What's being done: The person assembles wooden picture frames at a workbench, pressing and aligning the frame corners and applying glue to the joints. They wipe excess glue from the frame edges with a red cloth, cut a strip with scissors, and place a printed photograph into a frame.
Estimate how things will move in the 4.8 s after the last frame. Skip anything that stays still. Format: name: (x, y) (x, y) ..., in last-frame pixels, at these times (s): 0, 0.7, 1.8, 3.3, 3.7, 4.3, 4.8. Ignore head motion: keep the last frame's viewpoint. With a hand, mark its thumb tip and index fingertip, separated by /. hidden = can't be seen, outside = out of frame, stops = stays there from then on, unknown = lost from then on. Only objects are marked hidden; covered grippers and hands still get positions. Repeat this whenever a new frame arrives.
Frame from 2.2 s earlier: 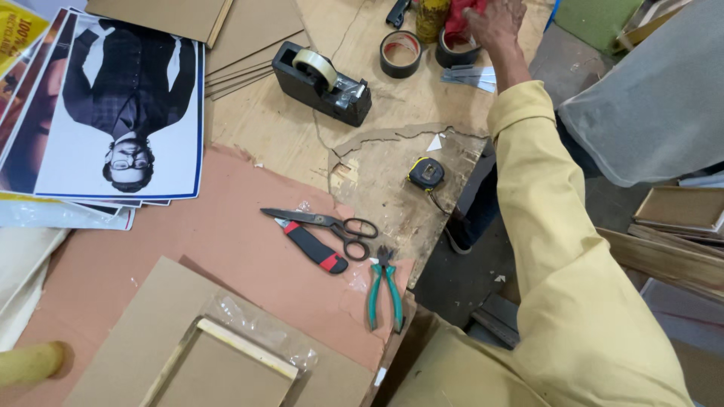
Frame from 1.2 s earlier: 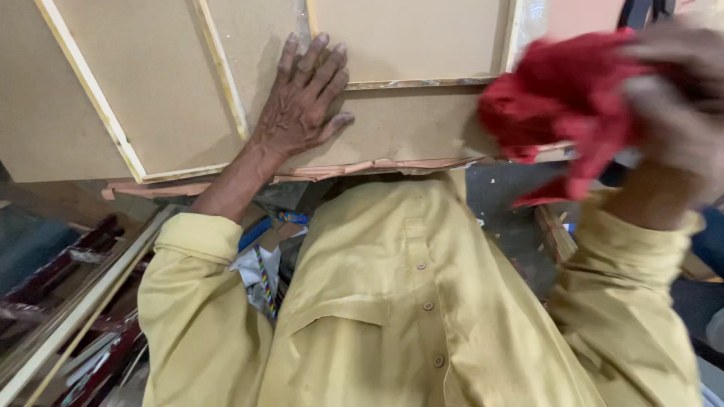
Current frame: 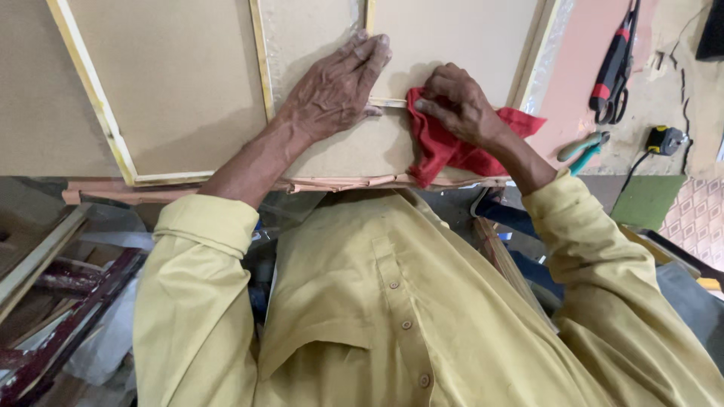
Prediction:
red cloth: (458, 142) (484, 150) (598, 118) stops
wooden frame with photograph: (452, 34) (449, 40) (454, 6) hidden outside (517, 27) (410, 41)
left hand: (371, 104)/(379, 42) (372, 110)/(382, 45) (466, 55)/(466, 57) unknown
right hand: (396, 104)/(408, 100) (425, 104)/(439, 100) (645, 79)/(717, 56) unknown

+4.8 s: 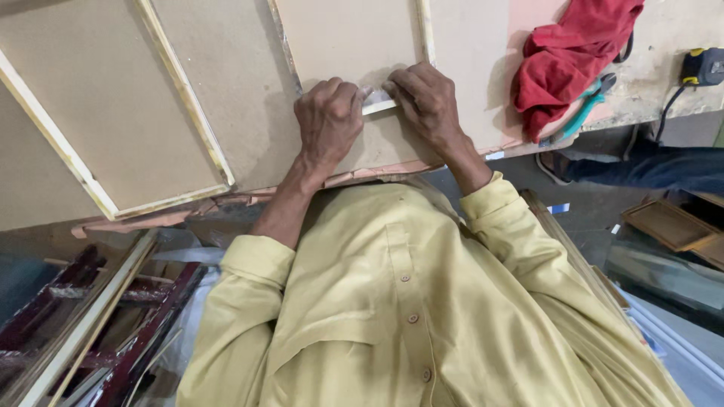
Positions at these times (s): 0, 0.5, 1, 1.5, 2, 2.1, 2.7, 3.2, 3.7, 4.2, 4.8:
wooden frame with photograph: (353, 32) (367, 39) (357, 50) (363, 55) (362, 50) (361, 47) (370, 41) (363, 40) (367, 33) (363, 22) (361, 8)
left hand: (362, 87)/(351, 96) (365, 78)/(358, 71) (315, 53)/(303, 40) (334, 119)/(307, 103) (319, 105)/(309, 101) (321, 99)/(310, 99) (306, 81)/(288, 57) (406, 111)/(409, 74) (397, 106)/(397, 85) (393, 87)/(395, 73) (397, 83)/(405, 74)
right hand: (389, 85)/(395, 79) (382, 53)/(385, 37) (353, 107)/(346, 50) (337, 103)/(332, 92) (336, 92)/(339, 86) (335, 94)/(338, 87) (315, 50)/(325, 28) (448, 114)/(455, 70) (449, 119)/(463, 97) (453, 111)/(471, 85) (424, 94)/(436, 78)

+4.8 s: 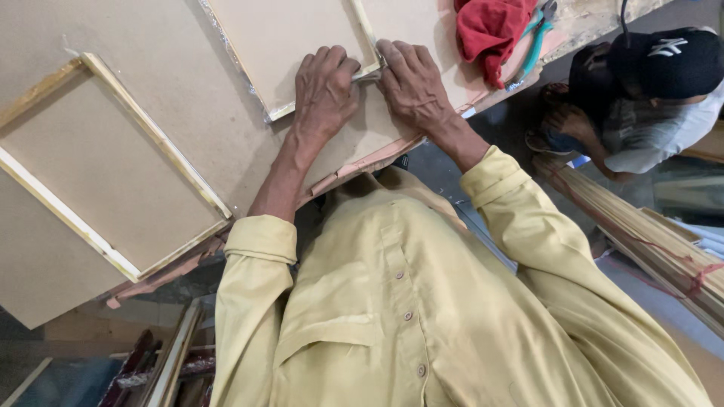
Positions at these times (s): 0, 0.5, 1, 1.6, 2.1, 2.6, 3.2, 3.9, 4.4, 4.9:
red cloth: (493, 29) (493, 29) (493, 29) (495, 1) (409, 67) (399, 77) (362, 75) (329, 98) (359, 85) outside
wooden frame with photograph: (294, 28) (299, 33) (293, 32) (295, 37) (303, 40) (298, 34) (298, 21) (301, 14) (297, 11) (295, 15)
left hand: (350, 81)/(354, 71) (366, 71)/(356, 77) (370, 99)/(369, 71) (364, 95)/(369, 68) (381, 93)/(369, 59) (347, 148)/(306, 87) (323, 128)/(272, 54) (313, 128)/(263, 52) (321, 81)/(291, 17) unknown
right hand: (378, 83)/(382, 65) (391, 71)/(392, 66) (374, 66)/(389, 50) outside (403, 51)/(396, 30) (376, 78)/(369, 62) (337, 96)/(339, 85) (315, 100)/(322, 88) (364, 74)/(374, 65) outside

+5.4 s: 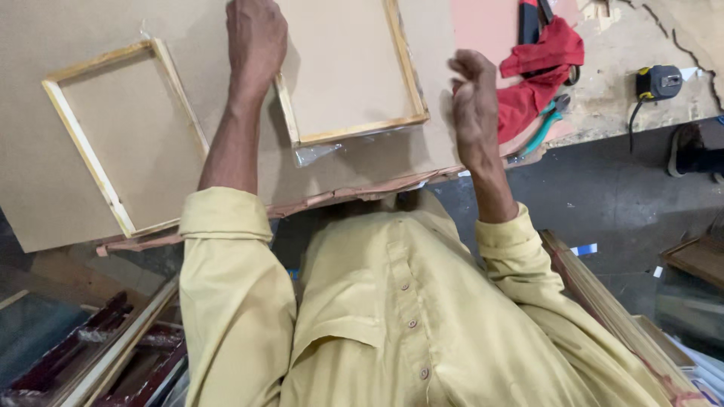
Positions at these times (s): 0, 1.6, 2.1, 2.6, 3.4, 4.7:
wooden frame with photograph: (342, 57) hidden outside outside (342, 77) (351, 104)

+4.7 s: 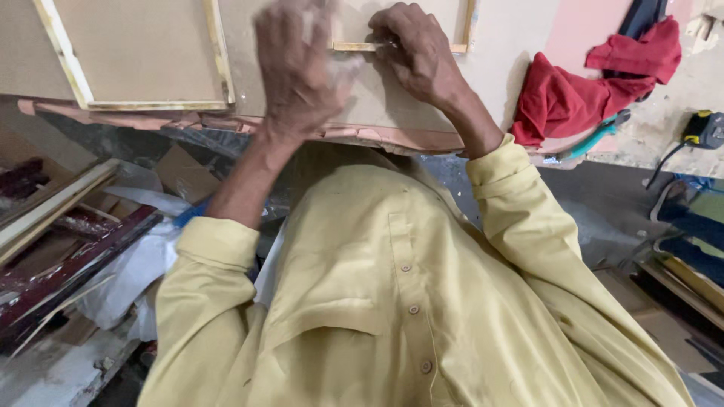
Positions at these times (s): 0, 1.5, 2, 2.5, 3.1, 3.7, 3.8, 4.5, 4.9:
wooden frame with photograph: (402, 14) hidden outside outside outside outside outside (399, 16) (412, 3)

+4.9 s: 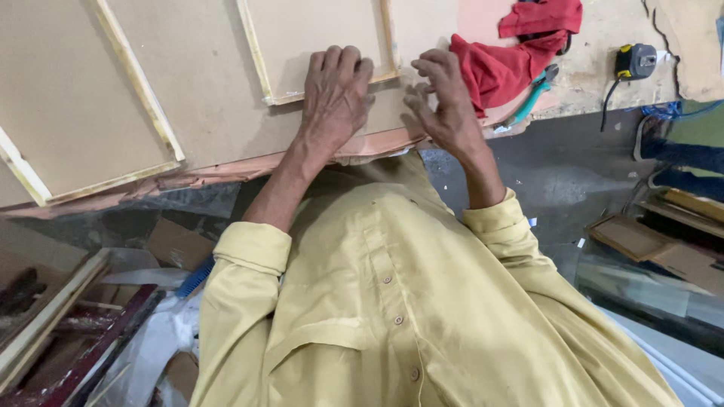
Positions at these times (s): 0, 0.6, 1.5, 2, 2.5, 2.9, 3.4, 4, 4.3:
wooden frame with photograph: (321, 28) outside outside outside outside outside outside outside outside
left hand: (365, 95)/(360, 65) outside outside outside outside outside outside (357, 51)/(351, 48) (351, 61)/(343, 59)
right hand: (411, 98)/(417, 66) outside outside outside outside outside outside (372, 47)/(388, 42) (361, 63)/(377, 45)

